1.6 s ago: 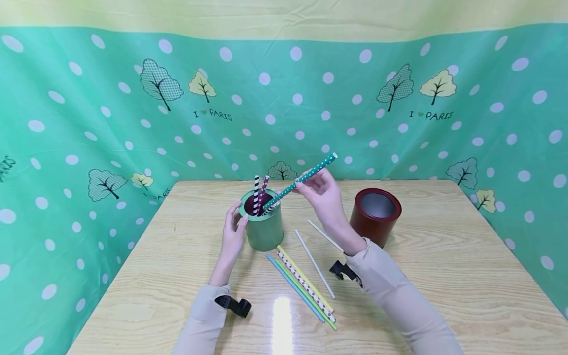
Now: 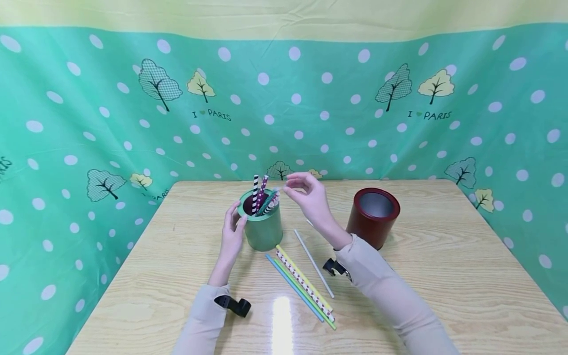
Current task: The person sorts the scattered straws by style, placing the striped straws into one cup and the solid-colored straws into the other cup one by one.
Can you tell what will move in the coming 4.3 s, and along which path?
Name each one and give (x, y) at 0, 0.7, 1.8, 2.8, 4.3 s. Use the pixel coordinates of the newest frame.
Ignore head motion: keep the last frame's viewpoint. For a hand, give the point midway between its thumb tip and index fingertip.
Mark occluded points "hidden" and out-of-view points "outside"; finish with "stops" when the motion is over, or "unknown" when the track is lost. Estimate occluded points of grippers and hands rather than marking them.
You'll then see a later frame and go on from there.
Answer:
right hand: (283, 183) (289, 214) (290, 254) (292, 270) (291, 275)

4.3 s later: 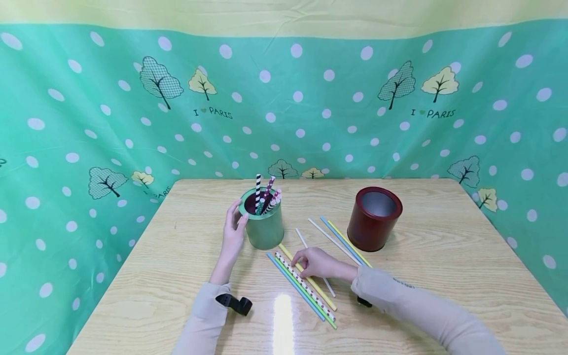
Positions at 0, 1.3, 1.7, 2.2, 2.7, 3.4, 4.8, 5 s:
yellow patterned straw: (308, 277) (307, 265) (305, 257) (303, 247) (302, 231) (297, 204) (299, 171) (297, 172)
right hand: (293, 274) (297, 255) (297, 246) (297, 236) (298, 221) (294, 200) (294, 173) (292, 173)

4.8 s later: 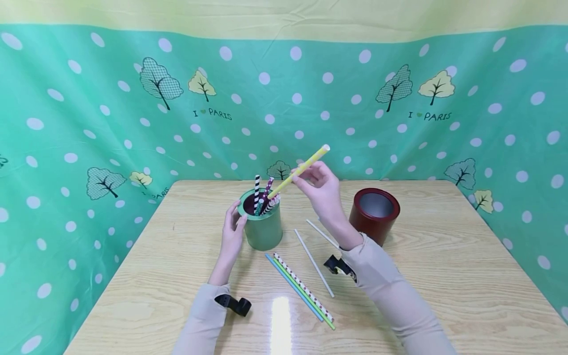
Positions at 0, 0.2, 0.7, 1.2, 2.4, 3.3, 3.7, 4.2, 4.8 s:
yellow patterned straw: (298, 172) (295, 173) (279, 188) (267, 204) stops
right hand: (293, 173) (291, 174) (283, 176) (289, 193) (284, 246) (287, 265) (286, 271) (287, 275) (288, 277)

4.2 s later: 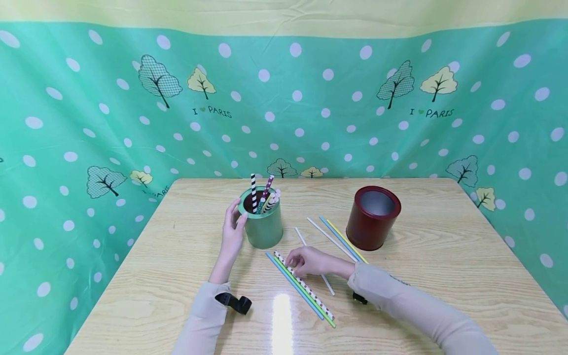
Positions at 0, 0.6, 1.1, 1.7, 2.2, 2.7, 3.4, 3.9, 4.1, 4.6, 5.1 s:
white straw with red hearts: (304, 285) (305, 286) (310, 281) (310, 282) (310, 276) (308, 268) (308, 257) (308, 251) (308, 245) (301, 217) (297, 198)
right hand: (287, 273) (288, 276) (291, 275) (292, 274) (292, 264) (293, 254) (294, 240) (294, 231) (294, 224) (296, 206) (296, 192)

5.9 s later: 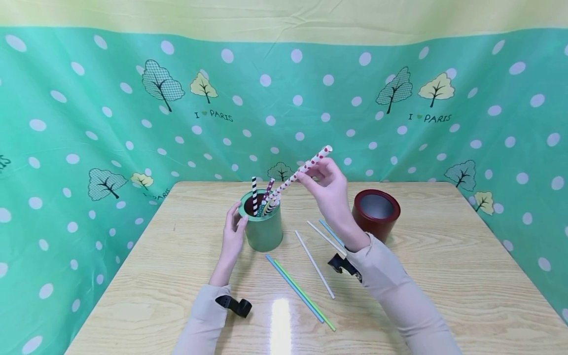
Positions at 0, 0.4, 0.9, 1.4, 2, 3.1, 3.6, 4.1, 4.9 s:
white straw with red hearts: (298, 174) (289, 174) (264, 195) stops
left hand: (239, 209) (239, 210) (238, 209) (239, 209) (237, 214) (258, 243) (275, 264) (279, 273) (282, 279)
right hand: (301, 172) (289, 172) (284, 177) (303, 199) (342, 210) (381, 219) stops

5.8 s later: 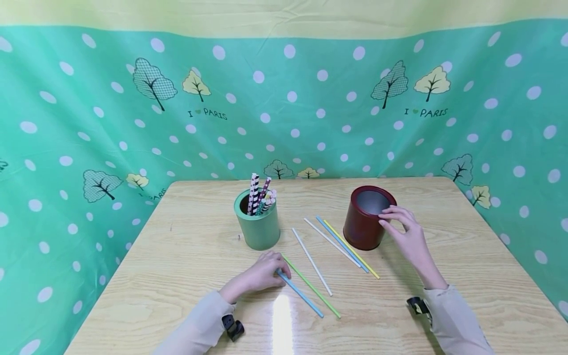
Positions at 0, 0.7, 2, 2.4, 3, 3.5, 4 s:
solid blue straw: (295, 287) (296, 287) (302, 263) (304, 252) (318, 232) (331, 210) (338, 191)
left hand: (284, 284) (284, 284) (290, 264) (295, 255) (311, 238) (327, 218) (340, 200)

